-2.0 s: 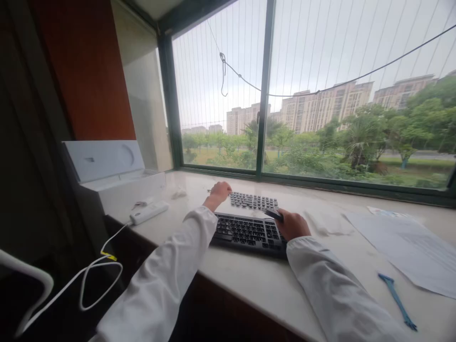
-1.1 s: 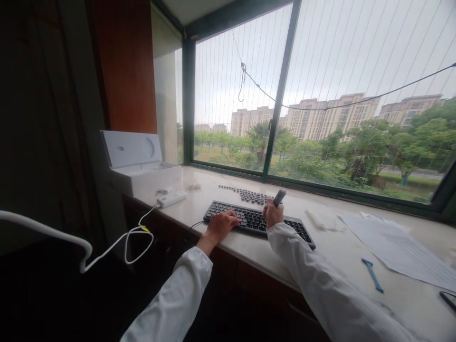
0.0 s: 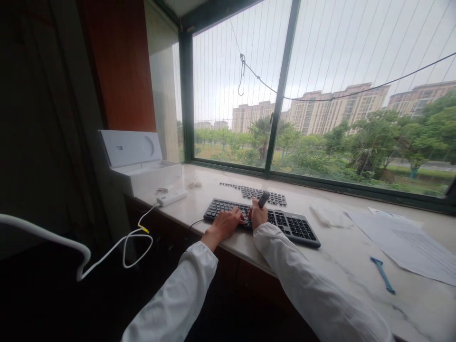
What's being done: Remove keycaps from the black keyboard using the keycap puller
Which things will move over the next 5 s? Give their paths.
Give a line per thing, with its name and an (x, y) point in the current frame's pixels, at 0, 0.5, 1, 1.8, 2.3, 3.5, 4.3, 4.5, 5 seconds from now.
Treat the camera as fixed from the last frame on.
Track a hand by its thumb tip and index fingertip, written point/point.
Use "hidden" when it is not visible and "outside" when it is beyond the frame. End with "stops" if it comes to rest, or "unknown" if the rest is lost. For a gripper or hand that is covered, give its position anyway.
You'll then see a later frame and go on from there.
dark-handled prying tool: (262, 200) (256, 199) (242, 209) (235, 218) hidden hidden (243, 199) (240, 200) (237, 205)
left hand: (245, 222)/(242, 219) (244, 221)/(241, 219) (237, 222)/(236, 216) (234, 219)/(234, 217) (239, 220)/(236, 218) (240, 220)/(236, 217) (236, 220)/(235, 218) stops
right hand: (253, 196)/(254, 206) (247, 197)/(249, 208) (235, 207)/(238, 214) (233, 217)/(233, 219) unknown

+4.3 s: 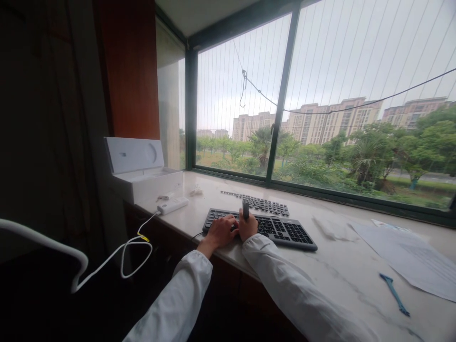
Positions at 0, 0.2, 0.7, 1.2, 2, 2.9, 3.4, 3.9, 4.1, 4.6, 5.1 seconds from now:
dark-handled prying tool: (246, 209) (243, 210) (239, 215) (234, 223) (254, 224) (253, 221) (254, 216) (254, 218) (253, 219) (253, 220) (258, 216)
left hand: (238, 231)/(237, 228) (239, 231)/(238, 228) (238, 232)/(239, 227) (235, 231)/(234, 226) (240, 233)/(238, 227) (226, 230)/(228, 230) (231, 232)/(232, 228) (235, 233)/(236, 231) (235, 233)/(237, 230) (236, 232)/(236, 227) (222, 224)/(226, 223)
right hand: (241, 210)/(239, 218) (239, 211)/(237, 218) (237, 216)/(237, 220) (234, 222)/(231, 221) (255, 224)/(253, 224) (253, 222)/(253, 223) (254, 220)/(254, 221) (255, 220)/(255, 221) (254, 220)/(255, 222) (253, 222)/(254, 223) (254, 216)/(255, 220)

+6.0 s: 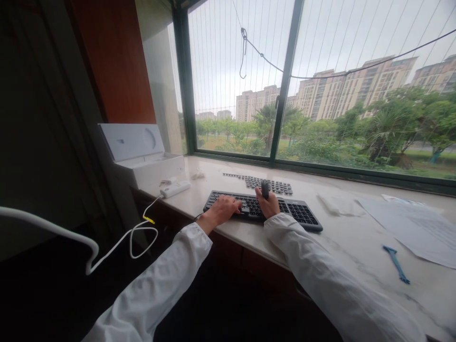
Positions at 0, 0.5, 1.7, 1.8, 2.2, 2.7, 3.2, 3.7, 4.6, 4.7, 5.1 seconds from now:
dark-handled prying tool: (265, 190) (252, 200) (247, 212) (247, 212) (247, 212) (256, 198) (255, 200) (256, 200) (261, 195) stops
long black spacebar keycap: (243, 213) (244, 214) (235, 213) (236, 213) (236, 212) (225, 198) (227, 207) (233, 199) (239, 184) stops
left hand: (240, 211)/(239, 209) (239, 211)/(239, 209) (230, 210)/(230, 208) (230, 209)/(229, 208) (231, 205)/(230, 204) (226, 201)/(229, 199) (223, 210)/(232, 209) (235, 204)/(241, 198) (235, 184)/(237, 183) (236, 184)/(237, 183) (238, 184)/(240, 183)
right hand: (257, 190)/(258, 200) (251, 202)/(251, 205) (250, 215)/(247, 208) (250, 215)/(247, 209) (248, 215)/(248, 210) (256, 203)/(259, 200) (257, 202)/(259, 199) (259, 203)/(258, 198) (268, 197)/(268, 198) stops

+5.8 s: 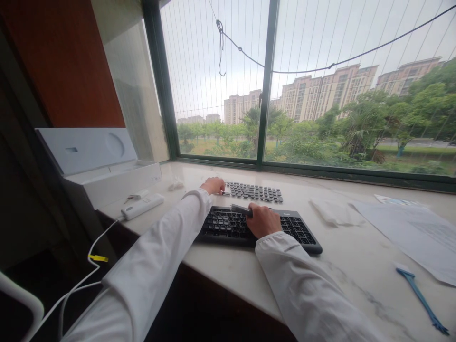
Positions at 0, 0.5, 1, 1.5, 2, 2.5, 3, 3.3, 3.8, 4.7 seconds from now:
dark-handled prying tool: (242, 211) (246, 202) (268, 193) (251, 196) (253, 199) (246, 198) (228, 206) (228, 207) (228, 211) (251, 214)
left hand: (221, 194)/(224, 192) (228, 189)/(230, 189) (232, 235)/(234, 227) (229, 233)/(230, 228) (226, 231)/(228, 228) (226, 231)/(226, 226) (225, 232)/(227, 228) (223, 230)/(227, 228) (223, 231)/(228, 224) (223, 226)/(229, 216)
right hand: (250, 213)/(251, 214) (250, 205)/(250, 208) (255, 192)/(254, 204) (239, 193)/(239, 204) (240, 196)/(242, 206) (232, 198)/(234, 210) (219, 206)/(225, 217) (217, 209)/(224, 220) (217, 209)/(223, 220) (251, 216)/(252, 214)

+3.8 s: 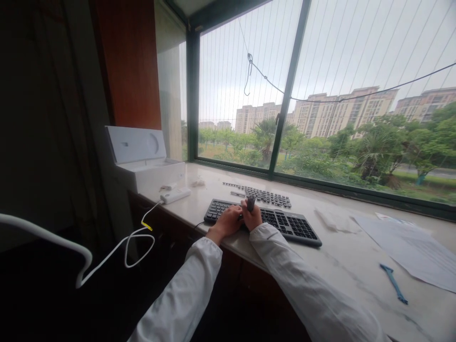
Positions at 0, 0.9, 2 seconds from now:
dark-handled prying tool: (251, 203) (267, 210) (255, 215)
right hand: (243, 201)/(246, 210) (266, 212)/(268, 209) (259, 220)/(253, 216)

